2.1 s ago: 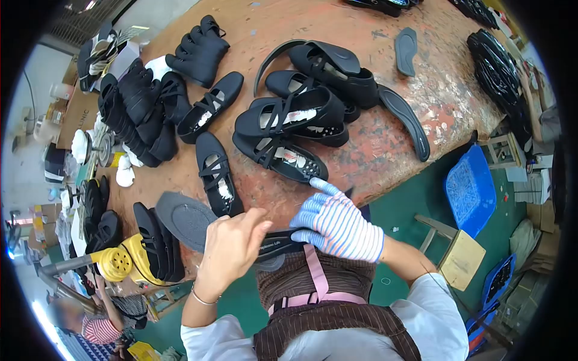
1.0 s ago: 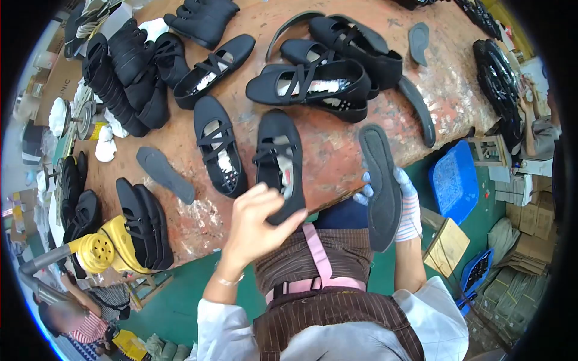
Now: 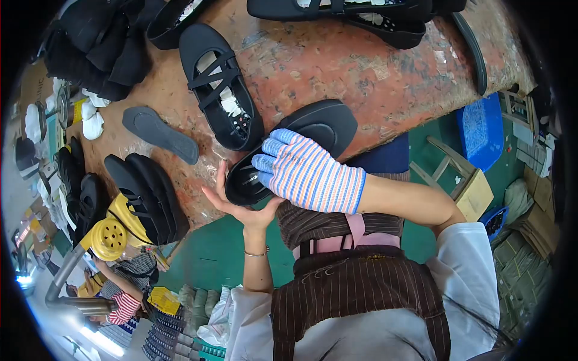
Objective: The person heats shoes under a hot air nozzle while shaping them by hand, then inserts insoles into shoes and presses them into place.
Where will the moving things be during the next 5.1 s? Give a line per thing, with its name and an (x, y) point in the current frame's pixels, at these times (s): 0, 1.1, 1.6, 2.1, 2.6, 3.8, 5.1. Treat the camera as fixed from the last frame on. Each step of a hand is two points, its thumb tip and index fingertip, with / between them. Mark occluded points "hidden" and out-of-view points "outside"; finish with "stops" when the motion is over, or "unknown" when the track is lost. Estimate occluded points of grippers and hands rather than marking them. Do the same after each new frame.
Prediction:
dark gray insole: (303, 140) (296, 150) (296, 134) (319, 166) (322, 157) (307, 128) (308, 130)
black cross-strap flat shoe: (282, 155) (290, 151) (299, 126) (305, 113) (309, 115) (304, 108) (304, 105)
left hand: (292, 193)/(197, 185) (246, 192)/(238, 177) (316, 181)/(269, 159) (284, 138)/(280, 107) (299, 121)/(301, 107) (345, 161)/(291, 146) (350, 160)/(294, 143)
right hand: (276, 185)/(268, 173) (261, 196)/(251, 182) (286, 101)/(287, 57) (330, 208)/(313, 170) (327, 199)/(306, 167) (318, 142)/(302, 112) (304, 134)/(296, 99)

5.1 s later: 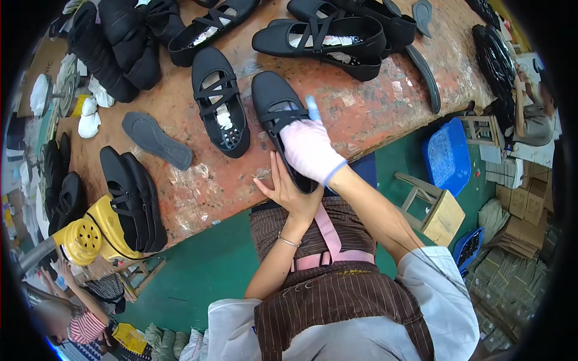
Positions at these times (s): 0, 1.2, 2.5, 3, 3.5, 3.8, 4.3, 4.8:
black cross-strap flat shoe: (284, 129) (285, 129) (195, 152) (124, 208) (115, 219) (109, 225) (108, 229) (108, 229)
dark gray insole: hidden hidden outside outside outside (439, 129) (432, 175) (340, 144)
black cross-strap flat shoe: (319, 39) (319, 39) (319, 39) (319, 39) (319, 39) (319, 39) (327, 42) (259, 163)
left hand: (324, 173)/(277, 154) (322, 169)/(276, 153) (202, 236)/(177, 234) (149, 242)/(137, 251) (148, 238)/(123, 257) (134, 234)/(113, 258) (410, 56)/(378, 40) (251, 202)/(233, 187)
right hand: (286, 146)/(280, 119) (304, 135)/(285, 113) (322, 4)/outside outside outside (458, 104)/(410, 89) (443, 153)/(413, 142) (344, 168)/(336, 145)

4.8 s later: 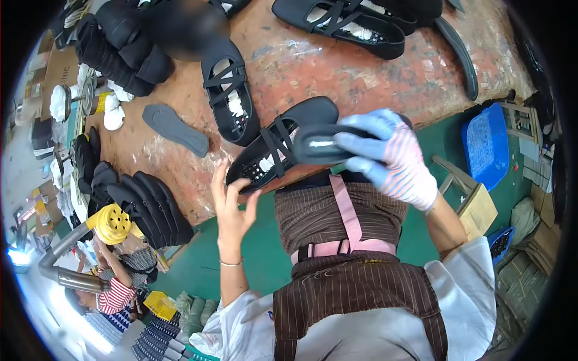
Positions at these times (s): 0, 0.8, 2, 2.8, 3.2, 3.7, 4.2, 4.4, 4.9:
dark gray insole: (343, 143) (290, 140) (277, 141) (290, 147) (290, 139) (291, 143) (286, 138) (283, 145) (283, 140)
black cross-strap flat shoe: (280, 146) (285, 160) (299, 129) (300, 111) stops
left hand: (264, 191)/(245, 177) (284, 192)/(213, 174) (311, 164)/(268, 139) (314, 189)/(260, 157) (327, 159)/(274, 147) (332, 163)/(281, 145) stops
right hand: (353, 165)/(344, 139) (270, 177)/(267, 168) (273, 139)/(268, 115) (300, 153)/(285, 131) (291, 134)/(283, 113) (288, 130)/(282, 108) (305, 164)/(282, 131) (302, 143)/(282, 109) (292, 132)/(278, 100)

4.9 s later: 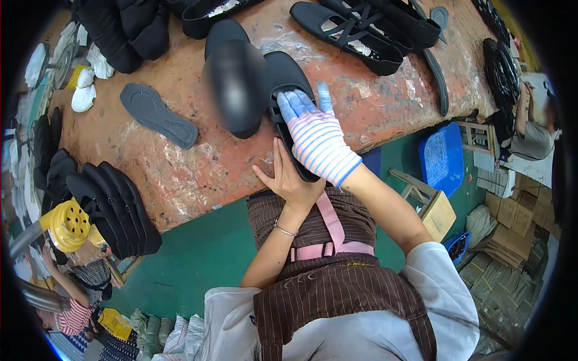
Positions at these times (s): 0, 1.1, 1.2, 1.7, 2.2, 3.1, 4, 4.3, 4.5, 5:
black cross-strap flat shoe: (293, 116) (288, 114) (287, 113) (280, 125) (158, 203) (158, 197) stops
dark gray insole: hidden outside outside outside outside (422, 140) (301, 138) (289, 144) stops
black cross-strap flat shoe: (405, 20) (405, 20) (405, 20) (405, 20) (405, 20) (335, 127) (279, 147) (275, 151) (274, 152) (279, 147)
left hand: (328, 163)/(277, 142) (328, 161)/(284, 141) (329, 161)/(284, 141) (300, 184)/(259, 158) (189, 217)/(156, 231) (342, 198)/(327, 182) (280, 178)/(207, 167) (279, 180)/(206, 168) (279, 183)/(207, 170) (275, 204)/(222, 163)
right hand: (295, 128)/(286, 96) (284, 104)/(283, 95) (283, 104)/(282, 97) (369, 43)/(357, 33) outside (451, 131)/(424, 111) (286, 172)/(277, 165) (270, 173)/(263, 166) (269, 175)/(264, 167) (261, 186)/(239, 180)

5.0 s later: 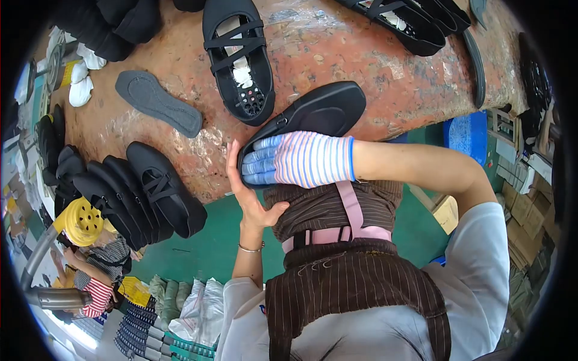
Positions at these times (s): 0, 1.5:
black cross-strap flat shoe: (296, 134) (305, 92)
left hand: (290, 200)/(230, 160) (350, 150)/(286, 131)
right hand: (275, 178)/(251, 172) (313, 118)/(306, 98)

